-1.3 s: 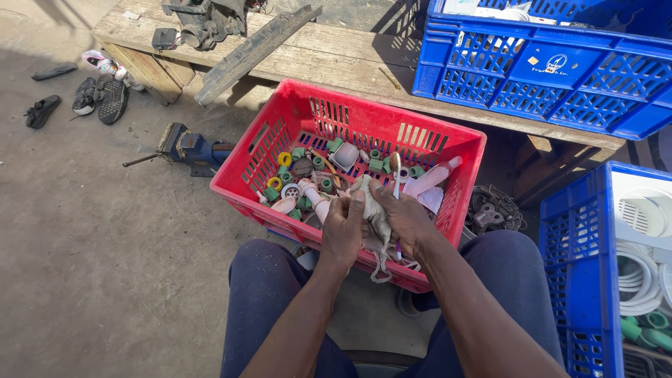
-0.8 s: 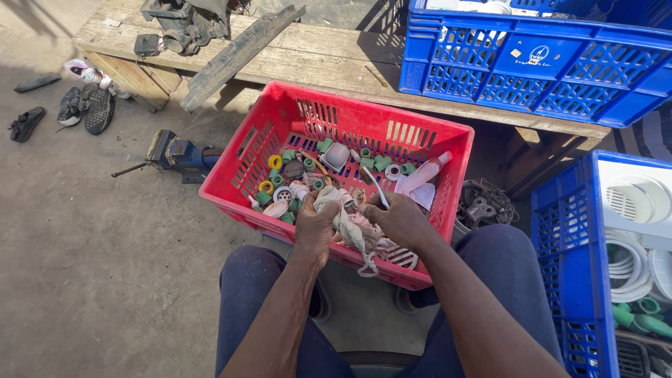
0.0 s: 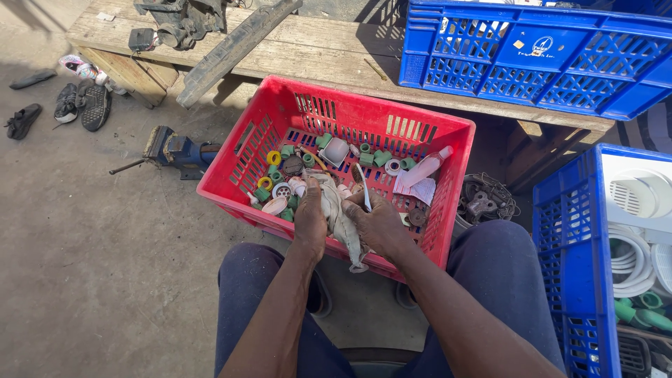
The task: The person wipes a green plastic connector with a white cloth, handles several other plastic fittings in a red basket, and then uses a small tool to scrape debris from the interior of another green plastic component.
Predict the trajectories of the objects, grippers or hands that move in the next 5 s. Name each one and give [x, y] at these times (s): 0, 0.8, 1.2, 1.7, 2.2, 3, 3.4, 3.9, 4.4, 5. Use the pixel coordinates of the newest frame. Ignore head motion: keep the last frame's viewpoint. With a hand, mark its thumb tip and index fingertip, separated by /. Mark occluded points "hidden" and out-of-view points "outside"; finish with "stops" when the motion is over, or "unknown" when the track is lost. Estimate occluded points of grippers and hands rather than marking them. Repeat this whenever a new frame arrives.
dirty white cloth: [338, 215] [336, 206] [335, 217] [333, 211] [343, 222] [352, 226] [335, 221] [320, 211] [321, 213] [345, 197]
white toothbrush: [365, 192] [356, 194] [365, 196] [355, 195] [369, 190] [380, 184] [374, 186] [345, 216] [354, 203] [405, 175]
green plastic connector: hidden hidden hidden hidden hidden hidden [318, 197] [309, 190] [307, 186] [303, 185]
left hand: [311, 189]/[324, 188] [330, 197]/[334, 193] [326, 189]/[334, 174] [311, 190]/[316, 185] [328, 191]/[327, 188] [344, 183]/[341, 183] [293, 177]/[316, 181] [278, 171]/[301, 169] [282, 167]/[299, 169] [301, 174]/[312, 185]
right hand: [343, 205]/[344, 205] [349, 202]/[349, 205] [349, 211]/[344, 209] [329, 207]/[338, 208] [344, 205]/[350, 201] [357, 188]/[359, 202] [353, 195]/[352, 201] [326, 240]/[333, 227] [332, 209]/[328, 212] [388, 174]/[377, 184]

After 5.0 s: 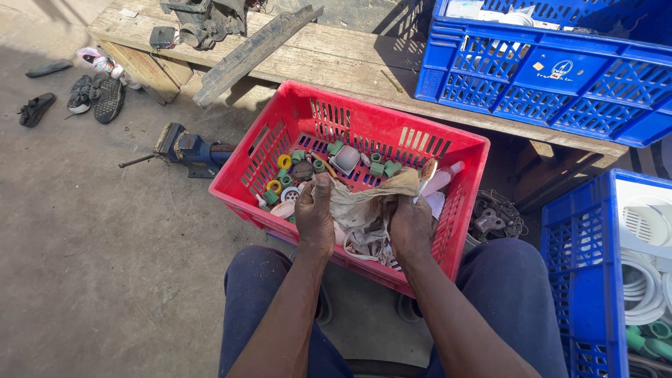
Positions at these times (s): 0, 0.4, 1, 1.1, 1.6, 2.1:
dirty white cloth: [360, 206] [343, 219] [326, 218] [335, 218] [341, 215] [325, 217]
white toothbrush: [422, 188] [378, 236] [339, 234] [368, 221] [388, 209] [342, 234]
left hand: [318, 180]/[328, 191] [293, 177]/[310, 180] [305, 179]/[317, 184] [294, 174]/[313, 180] [289, 176]/[313, 176] [289, 181]/[303, 183]
right hand: [406, 186]/[393, 195] [348, 214]/[349, 209] [328, 232]/[339, 228] [356, 214]/[355, 232] [371, 200]/[351, 234] [319, 238]/[330, 231]

